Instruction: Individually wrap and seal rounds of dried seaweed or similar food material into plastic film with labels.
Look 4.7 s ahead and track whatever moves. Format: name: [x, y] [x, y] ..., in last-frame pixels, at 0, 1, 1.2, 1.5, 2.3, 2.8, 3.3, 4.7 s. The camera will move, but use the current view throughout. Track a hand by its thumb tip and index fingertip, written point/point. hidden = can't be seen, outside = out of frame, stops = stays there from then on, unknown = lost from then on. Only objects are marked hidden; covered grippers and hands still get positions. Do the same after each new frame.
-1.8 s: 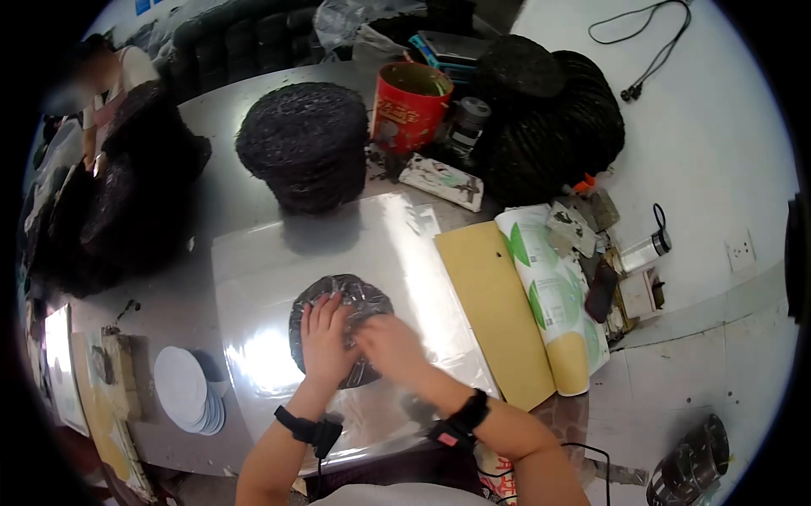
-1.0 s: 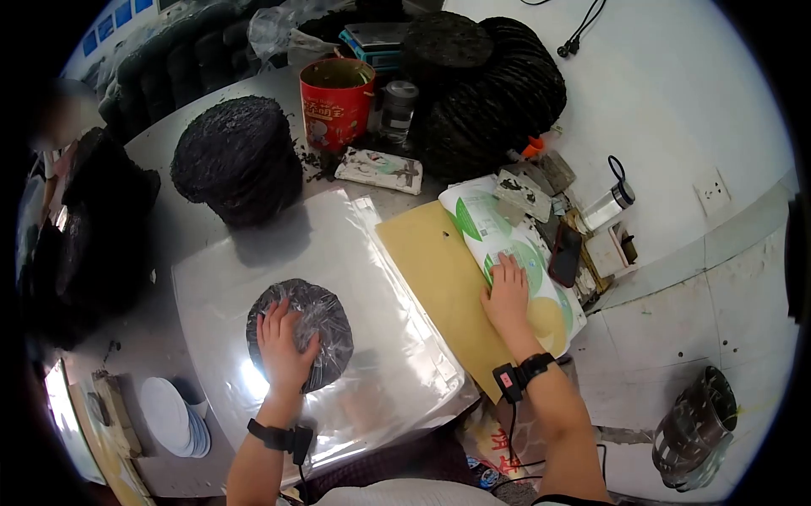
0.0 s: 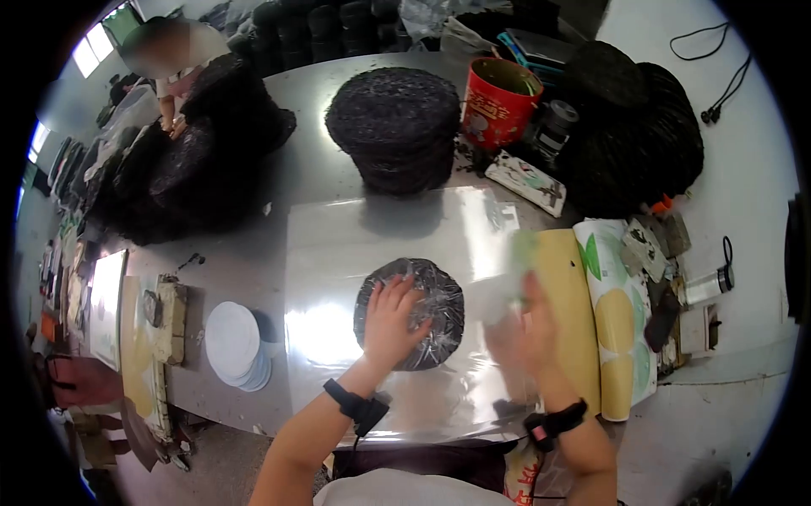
dark seaweed round in clear film: [411, 314] [413, 312] [403, 312] [395, 333] hidden hidden hidden hidden
dark seaweed round: [393, 109] [393, 109] [393, 109] [393, 109] [392, 111] [427, 53] [413, 325] [401, 308]
round green label: [520, 259] [397, 301] [389, 308] [377, 338] hidden hidden hidden hidden
white paper disc: [232, 339] [232, 339] [232, 339] [232, 339] [237, 334] [408, 322] hidden hidden
clear plastic film sheet: hidden hidden hidden hidden [376, 315] [376, 315] [405, 325] [398, 312]
left hand: [426, 321]/[421, 292] [376, 322]/[363, 276] [405, 337]/[387, 291] [314, 335]/[310, 308] [239, 359]/[239, 351] [407, 372]/[409, 333] [411, 375]/[418, 344] [401, 389]/[378, 346]
right hand: [516, 310]/[525, 280] [381, 325]/[385, 281] [407, 318]/[420, 278] [434, 322]/[441, 296] [410, 157]/[410, 138] [420, 129]/[419, 109] [479, 395]/[481, 385] [415, 349]/[423, 315]

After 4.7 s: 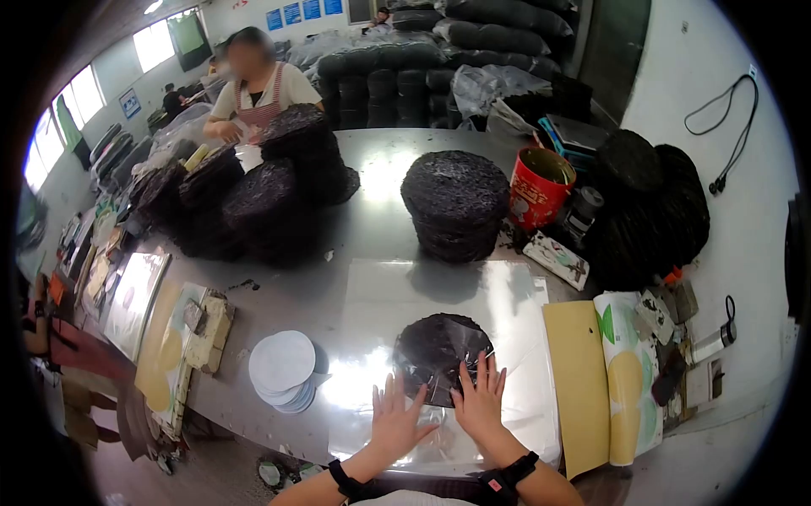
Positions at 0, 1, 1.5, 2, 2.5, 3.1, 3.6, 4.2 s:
clear plastic film sheet: [441, 361] [444, 345] [446, 353] [451, 358] [451, 361] [450, 368] stops
left hand: [437, 425]/[422, 386] [452, 402]/[417, 355] [453, 387]/[424, 334] [454, 389]/[447, 345] [466, 386]/[456, 336] [466, 381]/[458, 346] stops
right hand: [452, 393]/[463, 364] [441, 387]/[472, 340] [440, 368]/[454, 346] [457, 345]/[465, 331] [457, 352]/[454, 332] [464, 430]/[463, 409] [546, 369]/[549, 362] [613, 318]/[616, 315]

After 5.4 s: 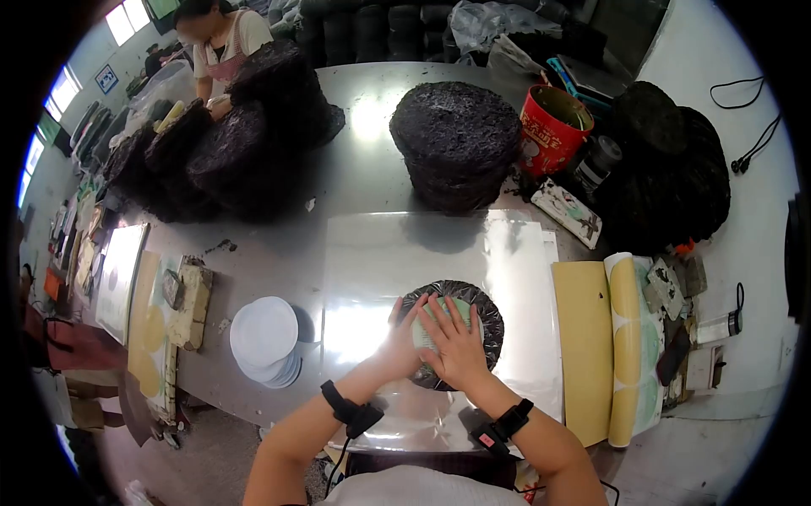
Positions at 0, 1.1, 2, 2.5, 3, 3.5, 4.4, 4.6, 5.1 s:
dark seaweed round: [455, 123] [455, 123] [456, 128] [566, 146] [461, 331] stops
white paper disc: [266, 330] [264, 333] [449, 331] [462, 338] hidden hidden hidden hidden hidden
clear plastic film sheet: hidden [434, 325] [434, 325] [434, 325] [434, 325] [446, 331] [450, 331] [453, 327] [461, 311]
left hand: [424, 348]/[439, 313] [279, 364]/[267, 341] [438, 371]/[452, 349] [450, 375]/[429, 326] [461, 386]/[470, 353] [462, 381]/[455, 360] [447, 410]/[438, 366] [460, 402]/[423, 342] [469, 361]/[443, 306]
right hand: [417, 350]/[421, 310] [358, 394]/[346, 356] [408, 148]/[431, 127] [608, 187]/[594, 171] [521, 367]/[523, 358] [522, 406]/[531, 404] [465, 369]/[471, 340] [463, 371]/[499, 330] [455, 354]/[479, 321]

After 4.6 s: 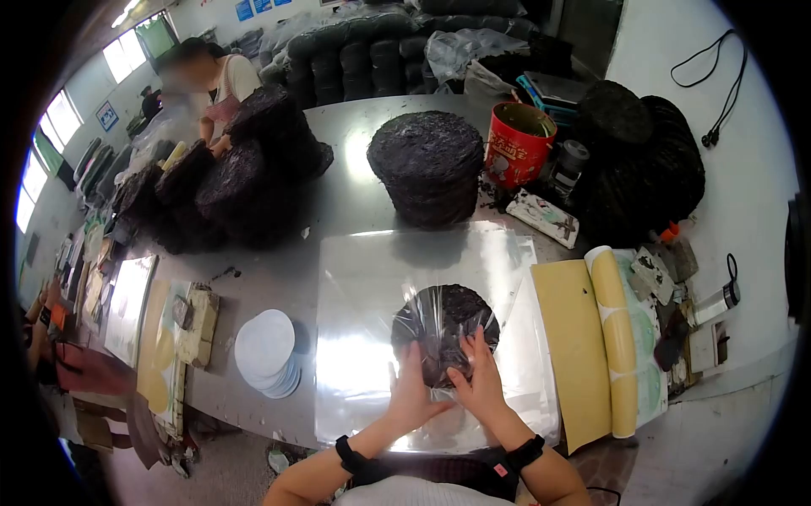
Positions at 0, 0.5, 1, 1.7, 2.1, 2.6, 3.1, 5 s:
left hand: [451, 403]/[409, 345] [455, 361]/[424, 310] [450, 360]/[435, 317] [460, 346]/[455, 304] [460, 347]/[448, 304] [460, 358]/[452, 306] [463, 359]/[458, 310] [462, 352]/[456, 313]
right hand: [447, 368]/[478, 327] [441, 355]/[463, 324] [446, 320]/[474, 288] [457, 317]/[460, 311] [463, 313]/[460, 299] [455, 318]/[453, 303] [461, 326]/[458, 295] outside/[218, 486]

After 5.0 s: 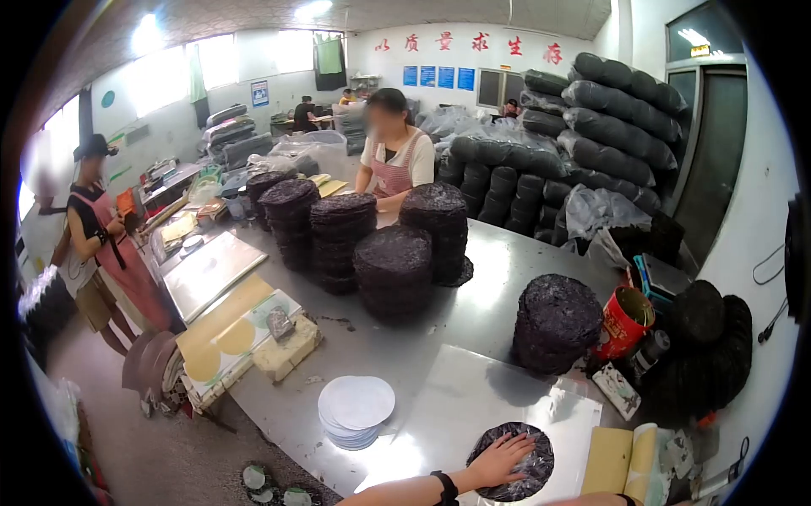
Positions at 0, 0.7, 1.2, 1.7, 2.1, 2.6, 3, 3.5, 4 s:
round green label: hidden hidden outside outside outside [728, 461] [523, 463] [524, 453] [517, 457]
yellow-backed label sheet: [642, 463] [634, 495] [639, 490] [631, 497] [640, 492] stops
left hand: [521, 474]/[531, 444] [522, 474]/[535, 444] [520, 475]/[534, 446] [521, 475]/[535, 446] [523, 475]/[535, 445] [524, 474]/[535, 447] [516, 470]/[530, 448] [492, 459]/[508, 439] [515, 478]/[527, 441]
right hand: outside outside outside outside outside [698, 485]/[711, 472] [510, 483]/[528, 459] [506, 459]/[522, 433] [490, 457]/[506, 432]

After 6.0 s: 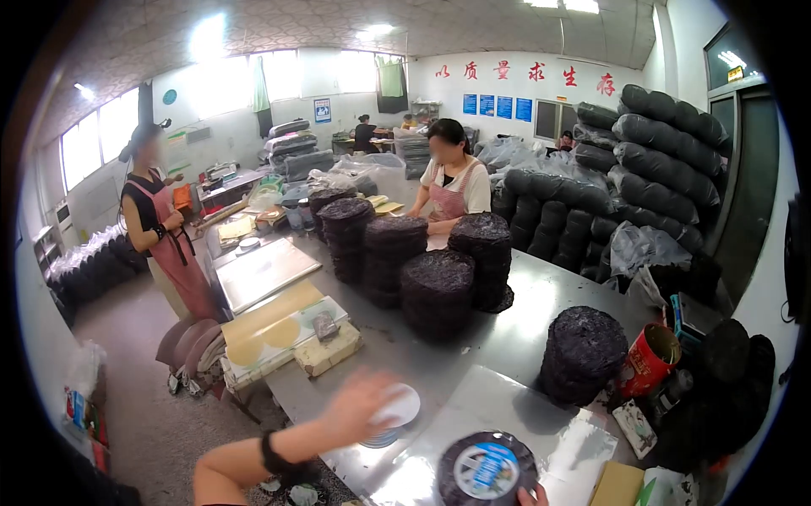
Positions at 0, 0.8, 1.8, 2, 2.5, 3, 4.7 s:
dark seaweed round: [588, 342] [588, 342] [588, 342] [588, 342] [587, 343] [592, 342] [604, 467]
left hand: [399, 422]/[410, 395] [377, 435]/[357, 401] [392, 423]/[396, 410] [390, 422]/[395, 416] [399, 416]/[402, 413] [398, 419]/[404, 414] [405, 406]/[408, 400]
right hand: [516, 488]/[520, 481] outside/[480, 499] [431, 412]/[444, 398] [489, 427]/[493, 414] [577, 353]/[581, 342] [577, 342]/[586, 334] [605, 484]/[594, 471]

